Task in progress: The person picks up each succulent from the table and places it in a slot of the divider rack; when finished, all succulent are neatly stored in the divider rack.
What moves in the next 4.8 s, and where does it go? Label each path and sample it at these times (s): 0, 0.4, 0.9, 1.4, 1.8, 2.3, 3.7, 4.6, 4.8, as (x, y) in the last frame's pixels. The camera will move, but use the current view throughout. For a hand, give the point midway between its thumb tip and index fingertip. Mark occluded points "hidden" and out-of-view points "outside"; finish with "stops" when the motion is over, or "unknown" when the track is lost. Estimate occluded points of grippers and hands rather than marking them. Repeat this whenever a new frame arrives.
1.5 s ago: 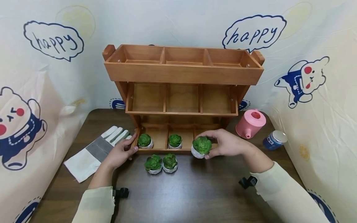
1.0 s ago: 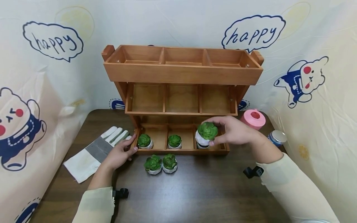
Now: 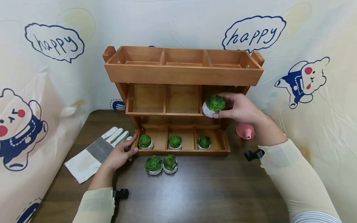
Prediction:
right hand: (209, 106) (209, 103) (207, 105) (206, 104) (209, 103) (209, 103) (196, 126) (183, 141) (181, 145)

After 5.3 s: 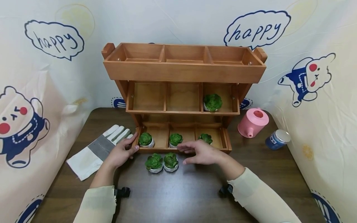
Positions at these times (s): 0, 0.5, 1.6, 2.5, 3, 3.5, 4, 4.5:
green succulent in white pot: (171, 162) (171, 162) (171, 163) (179, 162) (183, 157) (183, 151) (179, 140) (177, 132)
right hand: (175, 155) (171, 161) (166, 164) (174, 163) (177, 158) (178, 151) (175, 142) (172, 132)

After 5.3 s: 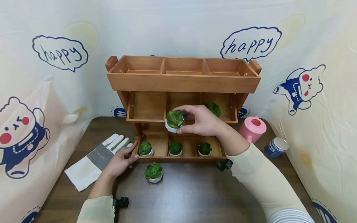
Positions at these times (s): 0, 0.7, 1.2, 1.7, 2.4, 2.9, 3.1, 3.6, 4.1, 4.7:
green succulent in white pot: (175, 121) (174, 109) stops
right hand: (170, 122) (169, 109) (169, 110) (169, 110) (171, 106) (172, 109) (172, 112) (168, 123) (164, 134) (157, 146)

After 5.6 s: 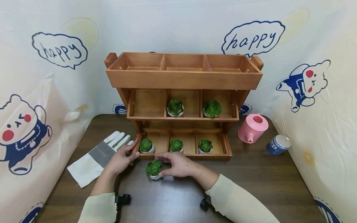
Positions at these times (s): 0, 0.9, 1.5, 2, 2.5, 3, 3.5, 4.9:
green succulent in white pot: (155, 170) (155, 170) (155, 170) (156, 168) (156, 162) (151, 156) (146, 148) (136, 117)
right hand: (151, 165) (147, 168) (147, 169) (148, 168) (148, 162) (143, 156) (139, 148) (129, 116)

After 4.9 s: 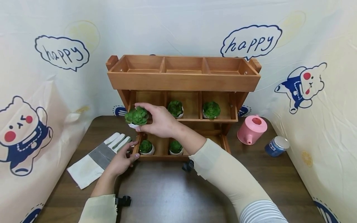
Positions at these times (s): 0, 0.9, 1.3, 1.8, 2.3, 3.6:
green succulent in white pot: (137, 118) (136, 108) (137, 109) stops
right hand: (130, 117) (130, 105) (132, 106) (133, 106) (135, 106) (156, 130)

